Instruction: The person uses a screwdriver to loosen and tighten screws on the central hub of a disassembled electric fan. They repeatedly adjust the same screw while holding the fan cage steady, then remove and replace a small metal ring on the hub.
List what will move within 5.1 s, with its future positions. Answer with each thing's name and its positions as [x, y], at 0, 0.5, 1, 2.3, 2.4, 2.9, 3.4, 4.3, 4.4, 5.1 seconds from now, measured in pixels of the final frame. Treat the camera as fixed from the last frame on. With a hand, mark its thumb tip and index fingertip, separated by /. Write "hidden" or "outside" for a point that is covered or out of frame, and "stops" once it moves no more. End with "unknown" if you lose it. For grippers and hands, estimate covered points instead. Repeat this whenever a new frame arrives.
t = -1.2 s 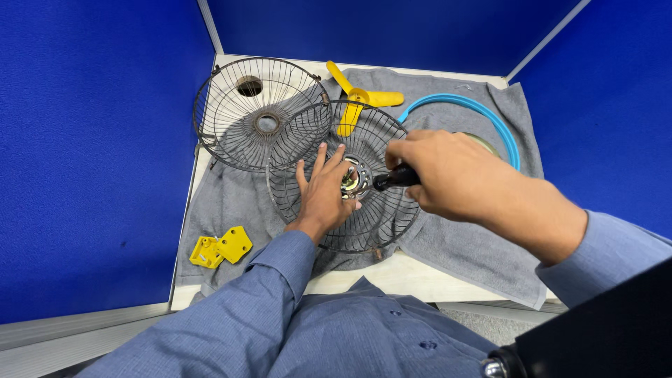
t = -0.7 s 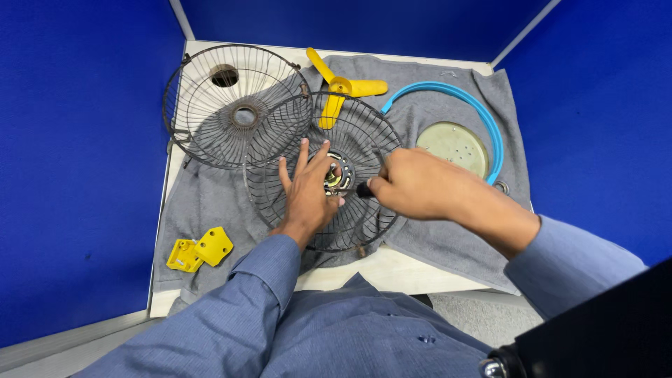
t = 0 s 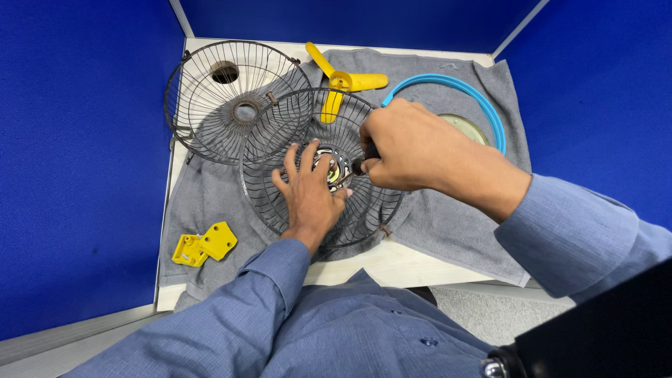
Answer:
left hand: [348, 195]/[332, 166] [351, 191]/[332, 165] [354, 192]/[351, 180] [356, 192]/[351, 182] [356, 190]/[352, 180] [352, 188]/[349, 179] [349, 188]/[344, 180] stops
right hand: [373, 168]/[380, 157] [370, 167]/[386, 139] [391, 174]/[395, 160] [366, 161]/[399, 158] [363, 152]/[399, 150] [368, 167]/[384, 153] [361, 180]/[375, 147] [363, 150]/[404, 161] [371, 151]/[407, 157] [363, 169]/[390, 164]

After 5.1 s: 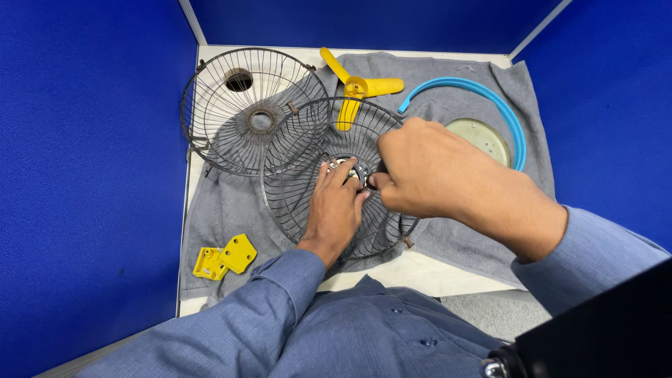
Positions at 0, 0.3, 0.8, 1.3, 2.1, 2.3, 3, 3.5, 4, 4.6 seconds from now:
black-handled screwdriver: [373, 182] [373, 182] [372, 180] [375, 178] [359, 191] [373, 188] [373, 186] [379, 186] [369, 184] [389, 181]
left hand: [366, 194]/[358, 187] [368, 198]/[361, 184] [370, 187]/[367, 175] [366, 192]/[369, 177] [356, 200]/[346, 170] [355, 202]/[346, 172] [356, 200]/[348, 171] [355, 200]/[344, 171] [354, 200]/[344, 172] [335, 190]/[331, 160]
right hand: [380, 180]/[407, 175] [374, 168]/[402, 178] [398, 180]/[392, 172] [383, 189]/[393, 169] [364, 180]/[378, 175] [375, 182]/[386, 180] [387, 181]/[398, 178] [394, 193]/[381, 165] [379, 178]/[373, 171] [399, 197]/[411, 178]

